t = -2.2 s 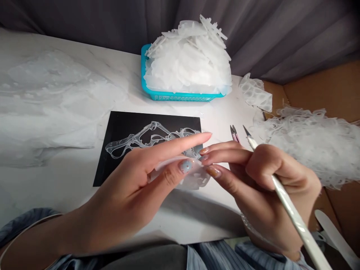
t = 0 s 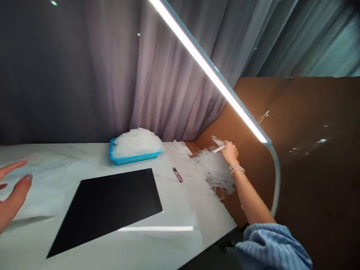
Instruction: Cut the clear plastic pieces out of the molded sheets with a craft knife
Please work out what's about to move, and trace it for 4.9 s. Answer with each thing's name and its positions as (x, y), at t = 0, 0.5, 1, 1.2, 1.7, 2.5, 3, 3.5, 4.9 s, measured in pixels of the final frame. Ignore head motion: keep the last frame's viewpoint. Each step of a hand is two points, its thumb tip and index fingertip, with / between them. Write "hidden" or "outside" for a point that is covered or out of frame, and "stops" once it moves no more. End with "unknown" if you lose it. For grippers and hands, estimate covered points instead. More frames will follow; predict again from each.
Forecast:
white craft knife: (219, 149) (189, 165) (117, 202) (87, 183) (140, 170) (175, 159) (173, 205) (180, 180) (148, 180)
clear molded plastic sheet: hidden outside (14, 194) (9, 188) (84, 197) (126, 166) (114, 207) (106, 209) (108, 224)

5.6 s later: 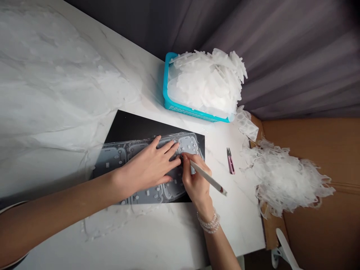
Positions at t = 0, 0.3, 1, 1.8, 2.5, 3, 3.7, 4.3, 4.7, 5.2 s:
white craft knife: (205, 175) (190, 176) (176, 174) (320, 183) (358, 168) (358, 167) (283, 76) (235, 195) (218, 204) (211, 205)
clear plastic piece: (188, 145) (188, 145) (188, 145) (262, 148) (228, 143) (228, 144) (250, 55) hidden hidden hidden
left hand: (172, 177)/(178, 158) (171, 177)/(178, 154) (169, 173)/(177, 152) (228, 140)/(216, 143) (229, 129)/(243, 129) (229, 130)/(242, 131) (197, 103)/(199, 91) (169, 173)/(180, 166) (171, 200)/(186, 183) (171, 203)/(184, 184)
right hand: (186, 157)/(180, 155) (183, 157)/(178, 148) (178, 156)/(174, 142) (278, 155)/(261, 144) (301, 143)/(289, 135) (308, 146)/(290, 139) (270, 55)/(261, 47) (214, 172)/(207, 165) (196, 183)/(193, 183) (194, 186)/(191, 187)

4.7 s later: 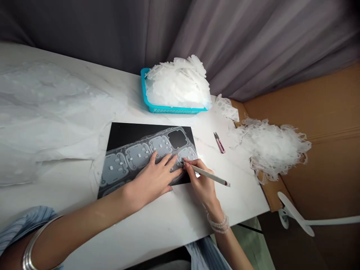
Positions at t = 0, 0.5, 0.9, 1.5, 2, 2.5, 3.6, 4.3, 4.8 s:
white craft knife: (208, 175) (204, 177) (197, 185) (181, 193) (289, 188) (249, 153) (265, 120) (291, 125) (206, 74)
clear molded plastic sheet: (146, 169) (146, 169) (146, 169) (146, 169) (140, 166) (155, 167) (154, 163) (154, 163) (144, 172)
clear plastic piece: (187, 157) (187, 157) (187, 157) (187, 157) (247, 164) (206, 149) (195, 124) (227, 97) (193, 62)
left hand: (172, 184)/(182, 168) (173, 186)/(180, 169) (170, 188)/(179, 170) (170, 186)/(178, 167) (169, 186)/(181, 168) (188, 148)/(200, 147) (175, 121)/(185, 115) (163, 110)/(165, 102) (164, 137)/(171, 134)
right hand: (187, 164)/(186, 165) (187, 167)/(185, 168) (186, 170)/(181, 170) (181, 171)/(174, 160) (268, 167)/(268, 164) (237, 142)/(226, 136) (240, 115)/(236, 106) (268, 99)/(267, 88) (185, 63)/(178, 60)

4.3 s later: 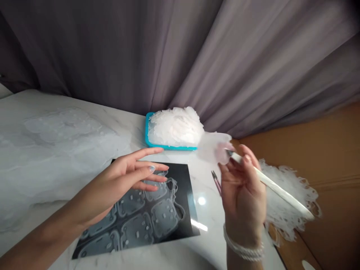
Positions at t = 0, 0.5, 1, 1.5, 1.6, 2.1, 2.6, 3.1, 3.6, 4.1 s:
white craft knife: (270, 184) (199, 123) (205, 114) (241, 177) (219, 184) (195, 187) (226, 194) (194, 206) (189, 210) (186, 213)
clear molded plastic sheet: (129, 218) (133, 221) (137, 214) (137, 217) (139, 217) (141, 212) (146, 209) (141, 202) stops
clear plastic piece: (214, 149) (188, 114) hidden hidden hidden hidden hidden hidden hidden hidden
clear plastic piece: (164, 218) (164, 218) (164, 218) (165, 216) (165, 216) (165, 210) (177, 199) (174, 195) stops
left hand: (157, 161)/(162, 150) (158, 180)/(166, 176) (170, 189)/(175, 176) (189, 172)/(187, 170) (192, 169)/(189, 167) (192, 158)/(190, 157) (192, 171)/(191, 169) (153, 223)/(167, 208) (157, 226)/(168, 206) (155, 226)/(167, 207)
right hand: (247, 155)/(244, 147) (182, 115)/(177, 112) (200, 103)/(185, 104) (226, 170)/(207, 178) (211, 187)/(202, 198) (192, 194)/(191, 196) (228, 189)/(209, 192) (177, 202)/(175, 207) (174, 203)/(172, 207) (173, 208)/(171, 214)

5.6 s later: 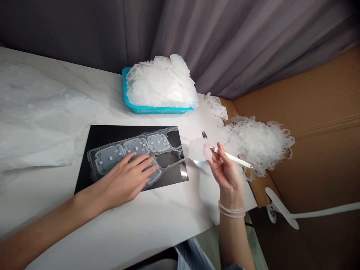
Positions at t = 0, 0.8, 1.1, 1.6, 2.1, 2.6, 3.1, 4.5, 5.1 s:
white craft knife: (232, 157) (195, 168) (196, 174) (187, 179) (211, 181) (201, 185) (225, 189) (183, 189) (177, 49)
clear molded plastic sheet: (129, 159) (138, 157) stops
clear plastic piece: (199, 149) (160, 152) (160, 151) (160, 153) (164, 149) (171, 142) (168, 149) (164, 150) (174, 48)
left hand: (148, 174)/(158, 168) (169, 151)/(172, 146) (171, 156)/(171, 148) (170, 159)/(171, 149) (176, 149)/(177, 142) (164, 131)/(173, 141) (165, 147)/(172, 127) (159, 142)/(168, 137) (139, 115)/(152, 120)
right hand: (220, 149)/(217, 147) (182, 147)/(191, 154) (173, 154)/(188, 159) (174, 158)/(185, 167) (193, 148)/(205, 160) (185, 155)/(198, 172) (184, 157)/(201, 167) (173, 168)/(178, 174) (178, 39)/(185, 51)

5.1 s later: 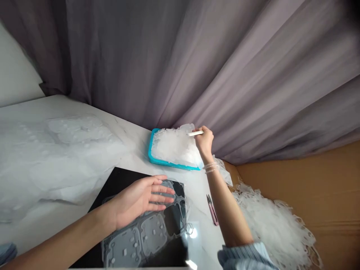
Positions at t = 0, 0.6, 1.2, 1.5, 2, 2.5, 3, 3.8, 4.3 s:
white craft knife: (196, 133) (226, 175) (183, 200) (181, 204) (178, 205) (178, 214) (162, 232) (157, 232) (173, 212)
clear molded plastic sheet: (143, 229) (139, 226) stops
left hand: (165, 176)/(169, 178) (151, 198)/(159, 195) (147, 218)/(155, 202) (145, 219)/(152, 207) (147, 219)/(156, 201) (145, 220)/(157, 204) (144, 224)/(153, 203) (144, 224)/(155, 205) (144, 224)/(155, 204)
right hand: (197, 129)/(201, 136) (207, 153)/(197, 151) (167, 192)/(162, 193) (162, 198)/(160, 192) (160, 199)/(157, 200) (160, 202)/(157, 203) (156, 208)/(149, 201) (155, 209)/(150, 197) (158, 201)/(154, 202)

